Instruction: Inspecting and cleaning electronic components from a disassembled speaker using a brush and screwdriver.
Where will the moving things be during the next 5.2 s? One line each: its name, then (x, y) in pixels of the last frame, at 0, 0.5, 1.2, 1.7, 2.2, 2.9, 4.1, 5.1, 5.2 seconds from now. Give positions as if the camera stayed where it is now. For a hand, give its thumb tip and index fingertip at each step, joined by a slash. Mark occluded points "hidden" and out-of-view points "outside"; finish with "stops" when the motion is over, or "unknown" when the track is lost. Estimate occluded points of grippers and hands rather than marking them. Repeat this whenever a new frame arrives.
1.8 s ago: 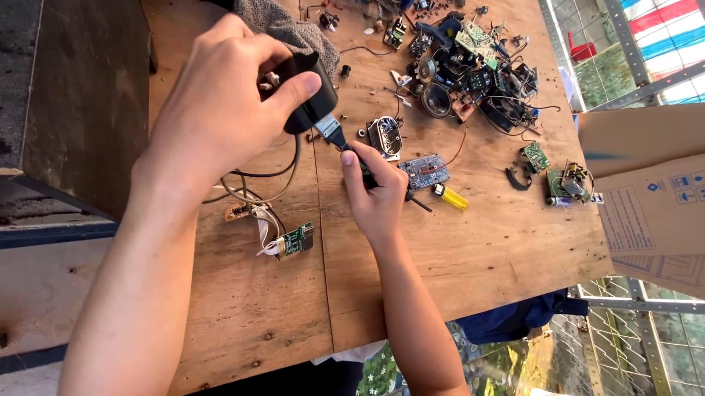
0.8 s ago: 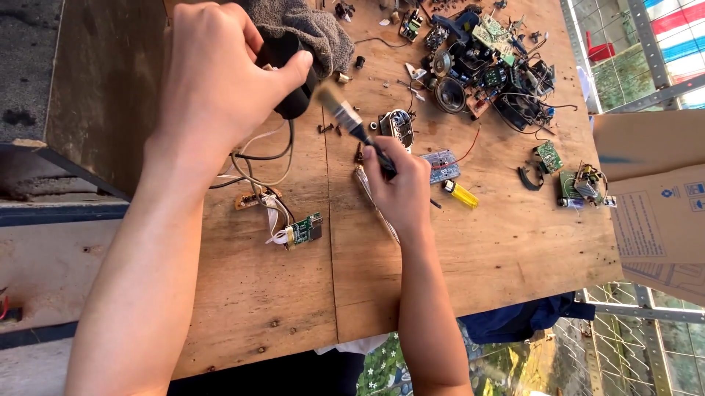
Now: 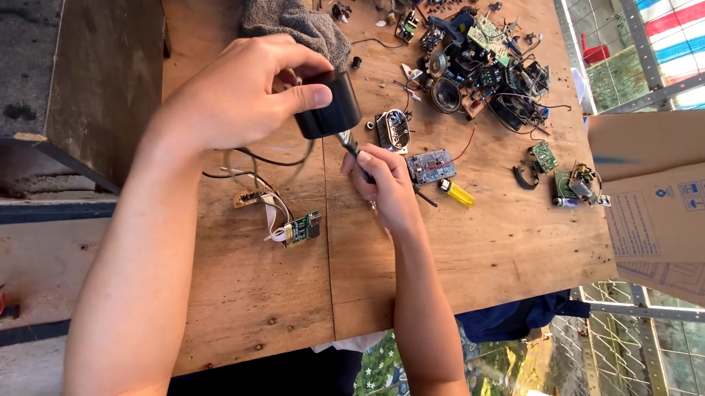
black transformer with wires: (328, 105) (324, 94) (343, 94) (323, 67) (335, 88) (350, 107) (336, 89) (357, 115) (344, 94)
black-handled paintbrush: (357, 154) (351, 151) (364, 139) (366, 141) (363, 135) (386, 144) (377, 141) (393, 148) (380, 145)
left hand: (323, 94)/(328, 72) (328, 82)/(319, 66) (339, 97)/(342, 60) (326, 66)/(318, 30) (345, 73)/(325, 61) (359, 77)/(344, 90) (354, 82)/(324, 80) (367, 91)/(345, 97) (364, 91)/(344, 96)
right hand: (362, 152)/(348, 175) (352, 154)/(342, 151) (364, 144)/(348, 146) (368, 147)/(357, 143) (362, 145)/(353, 148) (390, 142)/(375, 179) (385, 145)/(391, 186) (398, 150)/(394, 190) (390, 152)/(387, 187)

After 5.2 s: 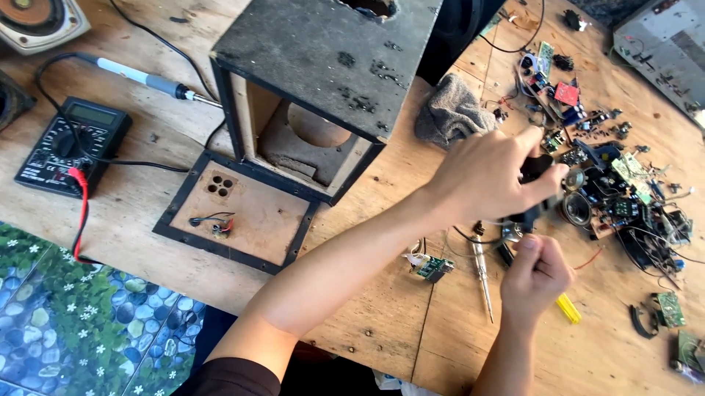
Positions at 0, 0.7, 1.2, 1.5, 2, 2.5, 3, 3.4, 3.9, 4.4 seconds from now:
black transformer with wires: (538, 176) (528, 184) (535, 187) (533, 183) (543, 186) (540, 181) (542, 179) (539, 181) (525, 182) (521, 149)
black-handled paintbrush: (529, 225) (522, 230) (539, 226) (523, 230) (526, 232) (523, 226) (529, 227) (524, 229) (516, 233) (514, 219)
left hand: (563, 179)/(531, 177) (552, 167)/(518, 168) (558, 166)/(516, 167) (559, 159)/(515, 164) (569, 165)/(524, 166) (569, 160)/(525, 161) (576, 159)/(529, 161) (570, 155)/(534, 157) (548, 155)/(511, 160) (547, 156)/(524, 132)
right hand: (538, 234)/(520, 262) (527, 229)/(509, 239) (542, 232)/(523, 240) (524, 231)/(509, 244) (531, 235)/(514, 249) (529, 230)/(514, 249) (532, 227)/(516, 247) (526, 232)/(513, 235) (517, 230)/(506, 237) (515, 224)/(505, 237)

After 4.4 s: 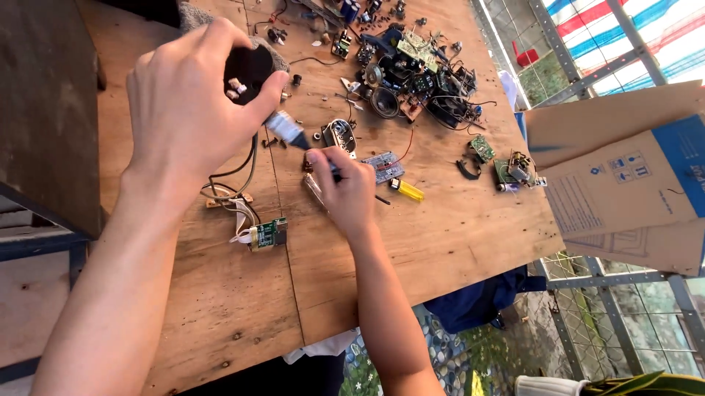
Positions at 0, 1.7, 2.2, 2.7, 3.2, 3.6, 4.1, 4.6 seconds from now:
black transformer with wires: (251, 77) hidden (290, 112) (249, 138) (248, 144) (240, 145) (229, 146) (229, 146)
black-handled paintbrush: (311, 150) (354, 130) (351, 130) (348, 138) (330, 144) (319, 143) (315, 144) (318, 162)
green circuit boards joined by ribbon cable: (251, 224) hidden (240, 254) (198, 269) (198, 269) (198, 269) (170, 256) (145, 259)
right hand: (312, 155)/(314, 170) (362, 141)/(350, 156) (357, 138)/(345, 157) (340, 147)/(343, 168) (326, 153)/(326, 171) (323, 153)/(315, 165) (316, 162)/(306, 153) (320, 175)/(312, 158)

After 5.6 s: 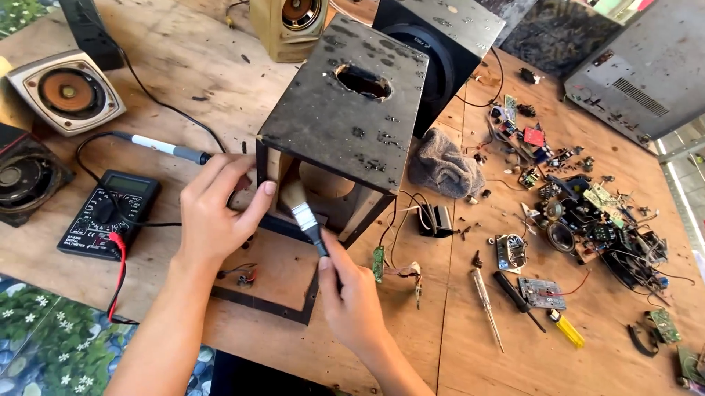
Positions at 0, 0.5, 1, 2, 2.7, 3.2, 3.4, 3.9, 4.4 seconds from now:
black-handled paintbrush: (317, 240) (457, 266) (407, 190) (449, 206) (426, 199) (420, 201) (422, 203) (413, 289) (427, 315)
black wooden speaker cabinet: (339, 132) (339, 132) (339, 138) (352, 145) (352, 143) (352, 142) (351, 142) (359, 160) (359, 160)
left hand: (267, 178)/(258, 164) (272, 174)/(261, 167) (284, 170)/(261, 166) (299, 184)/(276, 168) (298, 186)/(263, 202) (298, 186)/(267, 193) (299, 188)/(267, 188) (281, 223)/(285, 213) (326, 245)/(354, 210)
right hand: (322, 262)/(317, 230) (425, 280)/(432, 268) (337, 192)/(409, 174) (374, 195)/(434, 158) (371, 191)/(408, 163) (372, 192)/(406, 168) (373, 201)/(410, 161) (401, 292)/(395, 303) (419, 313)/(414, 309)

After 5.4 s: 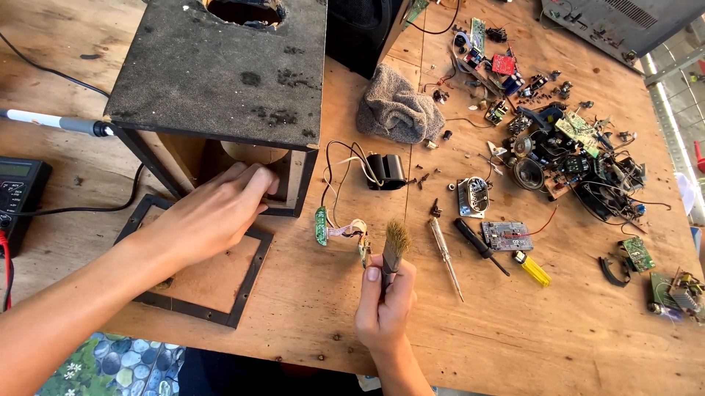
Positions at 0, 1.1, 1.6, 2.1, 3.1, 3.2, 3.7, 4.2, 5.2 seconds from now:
black-handled paintbrush: (387, 273) (425, 253) (258, 265) stops
clear-handled tester screwdriver: (446, 256) (446, 256) (443, 239) (339, 262) (282, 213) (284, 217) (288, 205) (266, 211) (264, 213)
left hand: (245, 200)/(263, 197) (240, 223)/(263, 179) unknown
right hand: (373, 271)/(372, 266) (410, 262)/(412, 254) (435, 241)/(452, 237) (339, 269)/(354, 252) (279, 219)/(287, 205) (288, 225)/(294, 212) (291, 215)/(295, 203) (275, 221)/(271, 211) (275, 219)/(273, 214)

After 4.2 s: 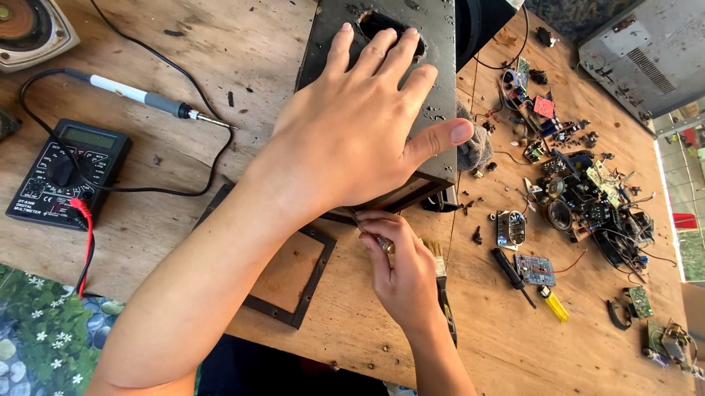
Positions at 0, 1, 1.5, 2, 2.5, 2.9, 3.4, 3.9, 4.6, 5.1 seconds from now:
clear-handled tester screwdriver: (363, 227) (366, 230) (365, 229) (368, 232) (353, 222) (352, 224) (367, 231) (349, 223) (389, 229) (395, 230)
left hand: (467, 136)/(430, 65) (467, 133)/(430, 65) (465, 133)/(429, 67) (464, 132)/(427, 69) (464, 131)/(426, 69) (464, 131)/(427, 69) (462, 128)/(424, 73) stops
right hand: (369, 237)/(367, 227) (374, 236)/(372, 231) (367, 232)/(368, 226) (369, 231)/(368, 221) (356, 224)/(355, 216) (352, 228)/(351, 216) (362, 233)/(361, 222) (346, 229)/(347, 218) (399, 237)/(396, 229) (408, 234)/(398, 229)

